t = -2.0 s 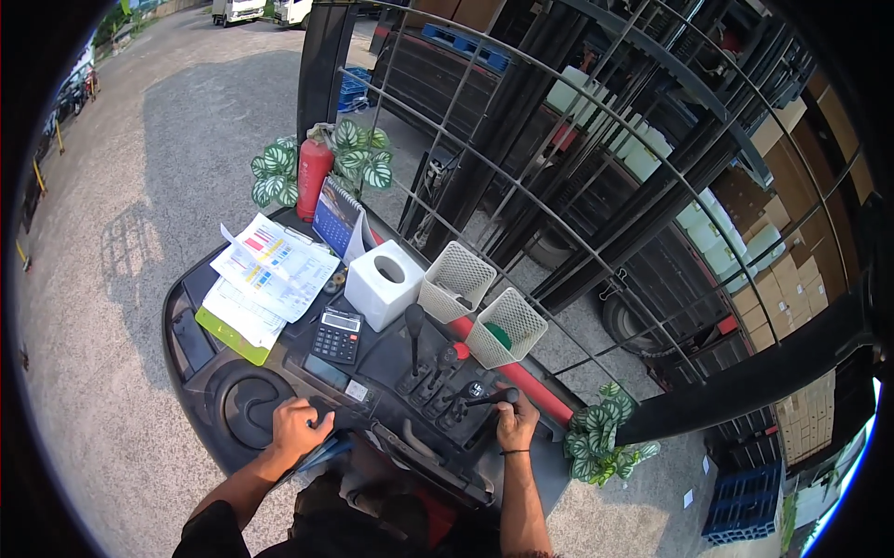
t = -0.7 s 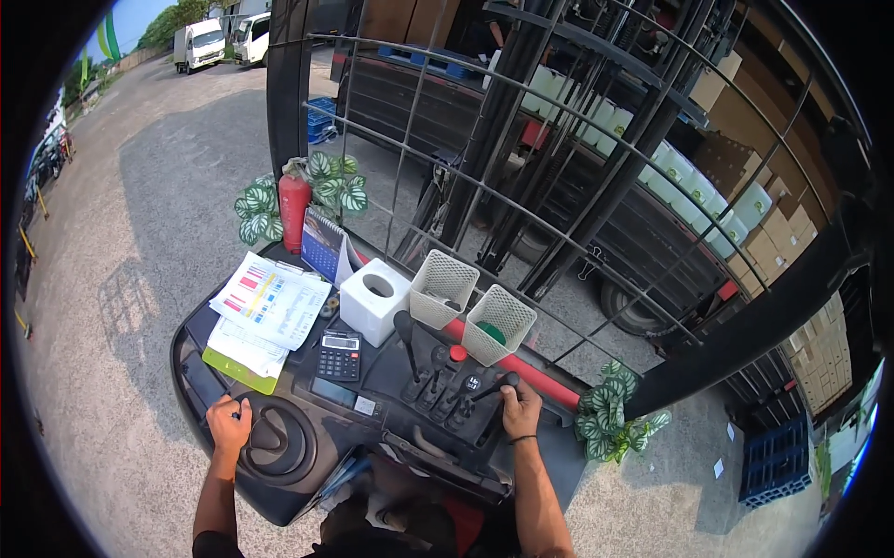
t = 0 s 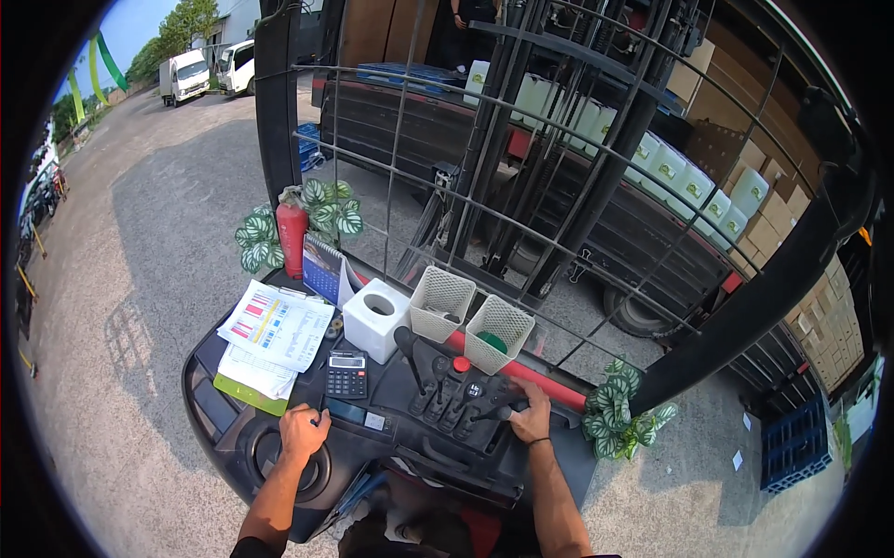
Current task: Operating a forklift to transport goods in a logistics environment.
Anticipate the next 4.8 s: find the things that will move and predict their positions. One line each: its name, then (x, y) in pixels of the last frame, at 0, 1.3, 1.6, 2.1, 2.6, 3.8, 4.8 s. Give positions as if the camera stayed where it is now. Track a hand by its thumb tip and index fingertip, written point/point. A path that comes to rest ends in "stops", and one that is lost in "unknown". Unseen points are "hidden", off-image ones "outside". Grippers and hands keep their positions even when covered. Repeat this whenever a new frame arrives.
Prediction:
black steering wheel with knob: (291, 462) (297, 465) (308, 461) (306, 455) (302, 462) (311, 457) (313, 468)
long black lift lever: (405, 342) (405, 342) (405, 342) (405, 342) (405, 342) (405, 342) (439, 307)
black travel lever with knob: (514, 409) (536, 421) (537, 414) (544, 404) (538, 414) (545, 411) (555, 414)
red and black forklift: (402, 388) (424, 406) (429, 399) (436, 388) (429, 399) (438, 398) (478, 399)
left hand: (324, 412)/(315, 422) (270, 466)/(263, 481) (276, 456)/(268, 471) (274, 453)/(267, 469) (263, 453)/(258, 470) (268, 434)/(263, 448) (487, 354)/(458, 316)
right hand: (492, 413)/(514, 379) (523, 429)/(541, 398) (527, 421)/(542, 392) (525, 418)/(548, 386) (518, 424)/(540, 395) (524, 424)/(544, 393) (538, 428)/(558, 392)

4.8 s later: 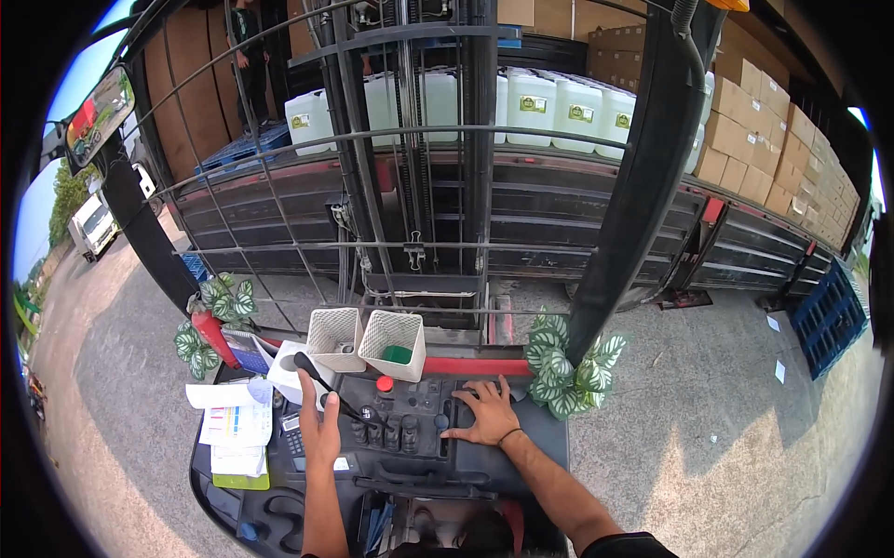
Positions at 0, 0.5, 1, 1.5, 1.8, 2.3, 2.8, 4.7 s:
black steering wheel with knob: (284, 523) (284, 523) (284, 523) (284, 523) (284, 523) (289, 531) (296, 533) (323, 533)
long black lift lever: (304, 364) (307, 365) (306, 366) (288, 375) (296, 399) stops
black travel lever with knob: (460, 417) (470, 421) (469, 423) (408, 460) (407, 476) (423, 488) (453, 482) (470, 507)
short black hydraulic lever: (329, 404) (329, 404) (329, 404) (342, 365) (331, 404) stops
red and black forklift: (356, 435) (360, 440) (355, 441) (350, 451) (351, 455) (354, 448) (361, 444) (369, 460)
left hand: (332, 397)/(303, 371) (340, 407)/(304, 374) (339, 418)/(301, 372) (343, 379)/(273, 371) (332, 424)/(280, 405) (252, 515)/(249, 521) (260, 525)/(259, 535) (289, 484)/(294, 474)
right hand: (444, 437)/(457, 393) (454, 429)/(463, 397) (452, 424)/(461, 396) (406, 460)/(399, 432) (407, 475)/(399, 444) (413, 494)/(401, 454) (428, 498)/(413, 453) (422, 506)/(422, 450)

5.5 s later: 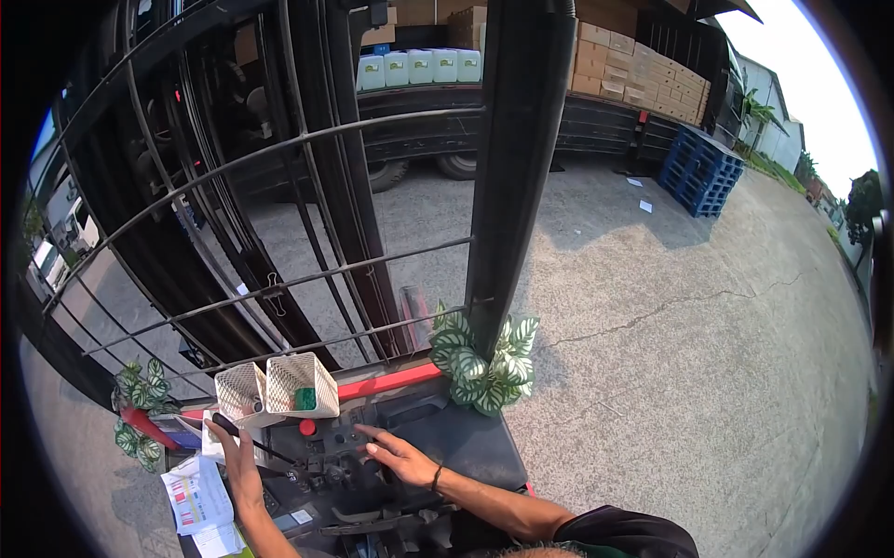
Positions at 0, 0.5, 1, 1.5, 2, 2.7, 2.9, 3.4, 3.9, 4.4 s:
long black lift lever: (226, 425) (225, 427) (227, 430) (232, 437) (231, 435) (226, 447) (235, 486) stops
black travel lever with knob: (372, 455) (373, 434) (374, 459) (374, 459) (372, 454) (371, 450) (382, 433) (371, 441) stops
red and black forklift: (304, 481) (301, 468) (314, 487) (322, 492) (307, 491) (297, 495) (304, 491) (297, 500) stops
left hand: (241, 432)/(209, 419) (239, 428)/(210, 416) (242, 440)/(212, 424) (245, 446)/(214, 429) (241, 446)/(211, 429) (247, 469)/(205, 445) (266, 541)/(226, 537) outside outside/(258, 551) outside
right hand: (370, 449)/(357, 428) (377, 441)/(358, 419) (326, 502)/(303, 454) (325, 512)/(309, 477) (288, 444)/(298, 424) (378, 466)/(379, 404) (375, 452)/(395, 401) (363, 454)/(388, 411) (358, 460)/(382, 416) (363, 452)/(385, 413)

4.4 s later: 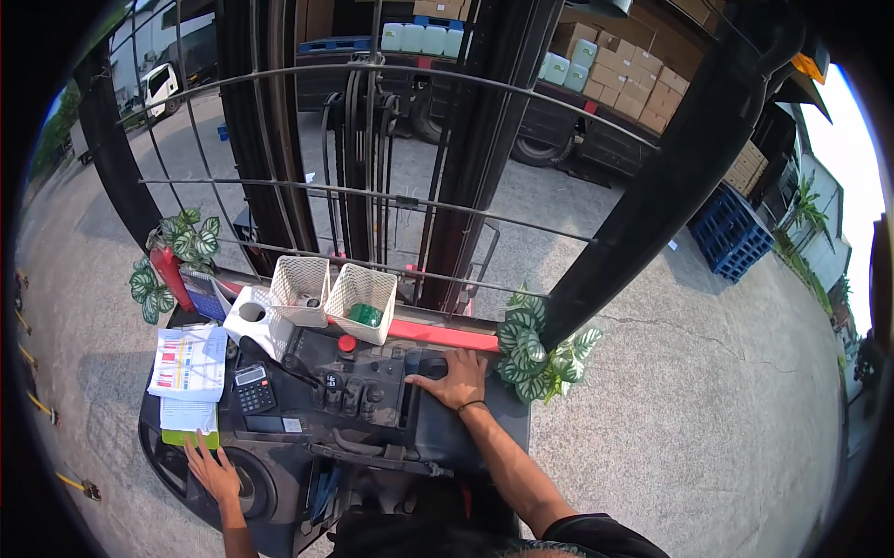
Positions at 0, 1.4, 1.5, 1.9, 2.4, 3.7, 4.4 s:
black steering wheel with knob: (239, 483) (292, 460) (292, 465) (247, 489) (217, 505) (225, 529) (234, 536)
black travel lever with knob: (430, 368) (466, 346) (466, 345) (453, 366) (421, 390) (423, 407) (432, 402)
red and black forklift: (310, 393) (339, 381) (337, 381) (320, 396) (293, 410) (287, 427) (300, 426)
left hand: (216, 453)/(197, 433) (284, 437)/(247, 418) (270, 415)/(236, 392) (201, 468)/(174, 482) (266, 450)/(223, 423) (220, 507)/(184, 512) (291, 493)/(239, 483)
right hand: (409, 380)/(444, 355) (432, 369)/(462, 353) (432, 366)/(461, 351) (423, 377)/(457, 363) (400, 398)/(441, 375) (406, 409)/(441, 385) (414, 408)/(446, 386)

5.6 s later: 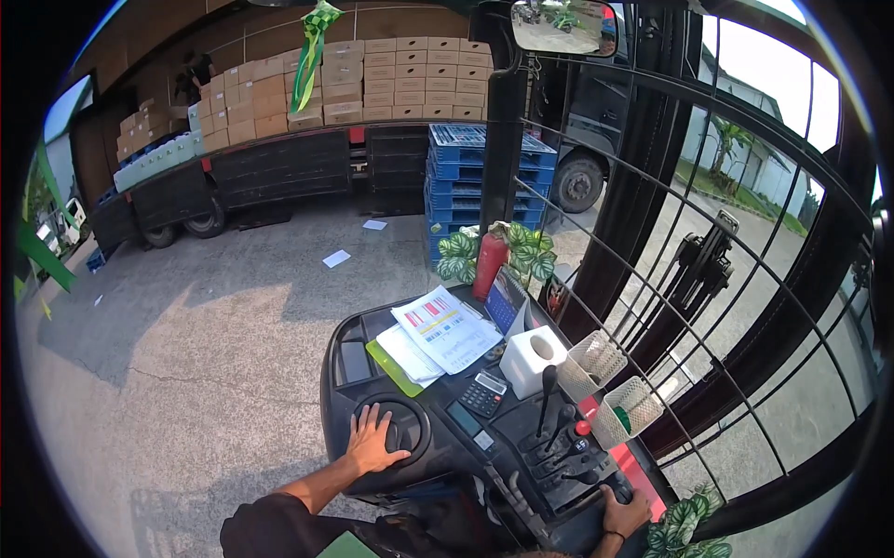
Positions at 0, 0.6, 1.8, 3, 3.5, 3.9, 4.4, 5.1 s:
black steering wheel with knob: (390, 428) (402, 405) (368, 403) (394, 405) (438, 408) stops
long black lift lever: (549, 381) (549, 381) (549, 381) (549, 381) (549, 381) (537, 355) (530, 355) (521, 347)
black travel lever with knob: (619, 491) (616, 459) (593, 485) (618, 467) stops
red and black forklift: (520, 430) (522, 402) (491, 412) (525, 411) (536, 411) (553, 409) (546, 404) (525, 410)
left hand: (408, 452)/(387, 409) (394, 395)/(371, 368) (404, 441)/(407, 409) (400, 353)/(390, 337) (485, 384)/(477, 360) (540, 360)/(544, 353) (524, 369)/(529, 357) (443, 426)/(442, 392)
right hand: (603, 485)/(630, 489) (600, 459)/(629, 465) (575, 474)/(608, 480) (598, 463)/(626, 465) stops

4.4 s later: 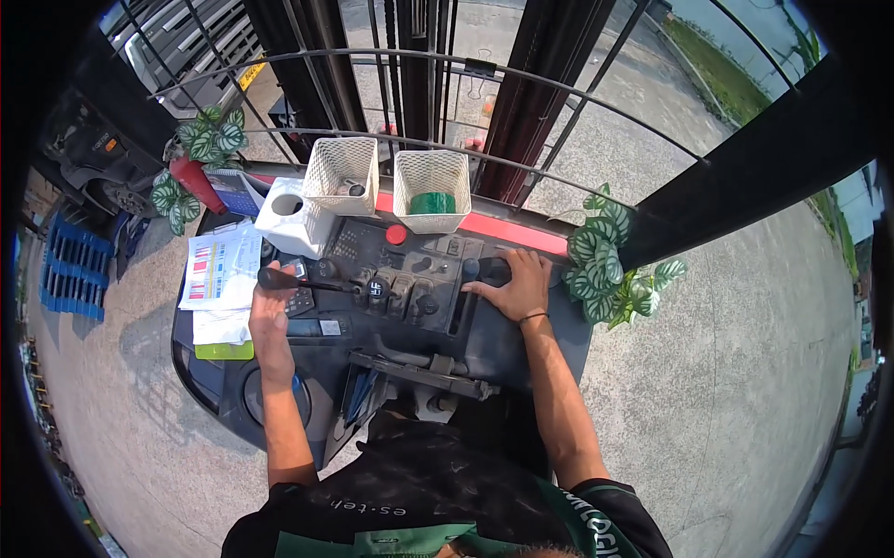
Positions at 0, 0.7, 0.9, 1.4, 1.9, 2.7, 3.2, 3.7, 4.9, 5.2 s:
black steering wheel with knob: (275, 398) (276, 403) (275, 411) (270, 407) (256, 412) (280, 408) (274, 397) (272, 391) (276, 384) (265, 387)
long black lift lever: (275, 279) (278, 254) stops
black travel lever with knob: (492, 272) (491, 275) (489, 280) (485, 280) (468, 298) (498, 274) (491, 274) (488, 269) (495, 257) (482, 260)
red and black forklift: (349, 296) (348, 301) (345, 306) (341, 305) (320, 314) (352, 300) (345, 298) (342, 290) (351, 285) (334, 288)
left hand: (279, 313)/(281, 276) (313, 378)/(279, 356) (312, 387)/(278, 367) (307, 395)/(285, 371) (256, 441)/(238, 423) (297, 357)/(286, 345) (305, 400)/(299, 386) (265, 416)/(259, 410) (304, 361)/(302, 357) (237, 341)/(235, 339)
right hand: (466, 290)/(500, 258) (465, 290)/(497, 260) (463, 298)/(495, 263) (459, 301)/(494, 261) (446, 335)/(472, 273) (471, 298)/(508, 259) (462, 297)/(501, 259) (458, 290)/(497, 253) (468, 265)/(506, 248) (453, 268)/(492, 251)

